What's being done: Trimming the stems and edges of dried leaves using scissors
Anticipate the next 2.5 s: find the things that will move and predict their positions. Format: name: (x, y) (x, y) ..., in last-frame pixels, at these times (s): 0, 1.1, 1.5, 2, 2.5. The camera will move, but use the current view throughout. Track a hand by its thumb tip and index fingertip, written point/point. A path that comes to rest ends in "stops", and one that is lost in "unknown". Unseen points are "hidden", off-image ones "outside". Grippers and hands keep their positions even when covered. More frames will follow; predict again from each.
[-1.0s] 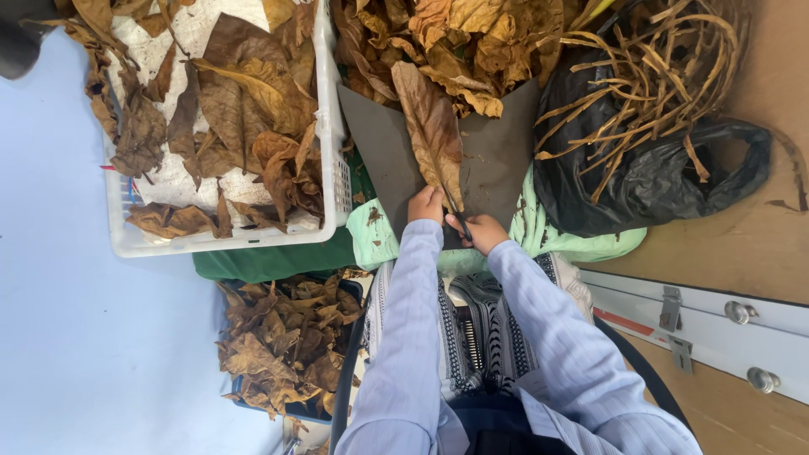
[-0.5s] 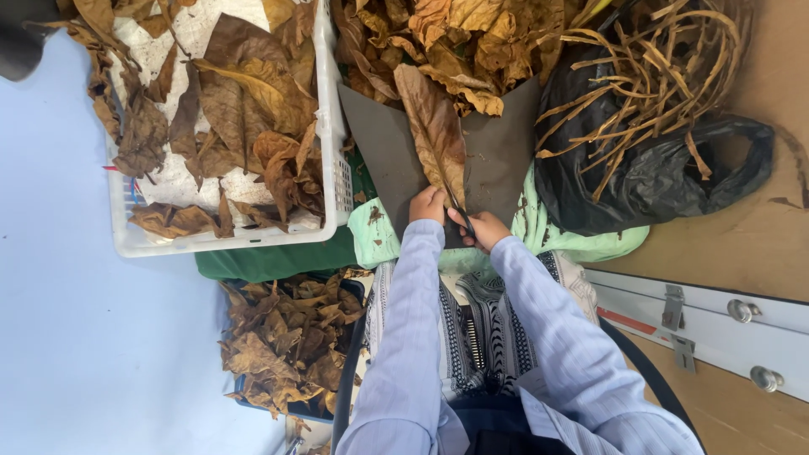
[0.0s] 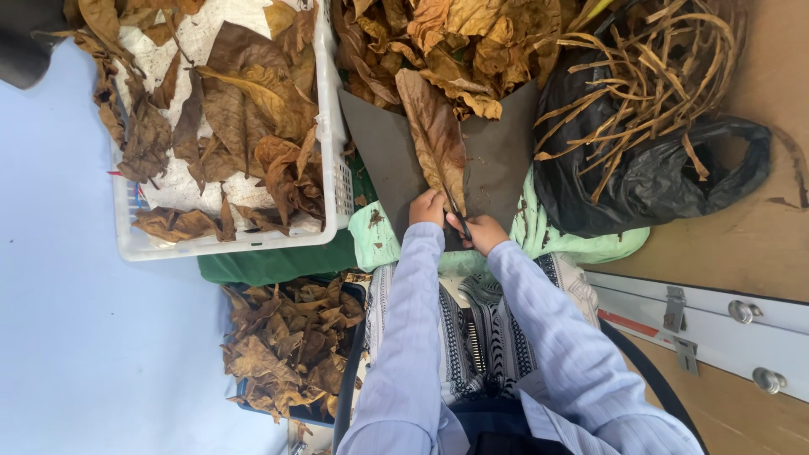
right hand: (447, 217)/(462, 238) (447, 210)/(461, 234) (447, 213)/(462, 235) (448, 210)/(461, 233) (443, 200)/(460, 227)

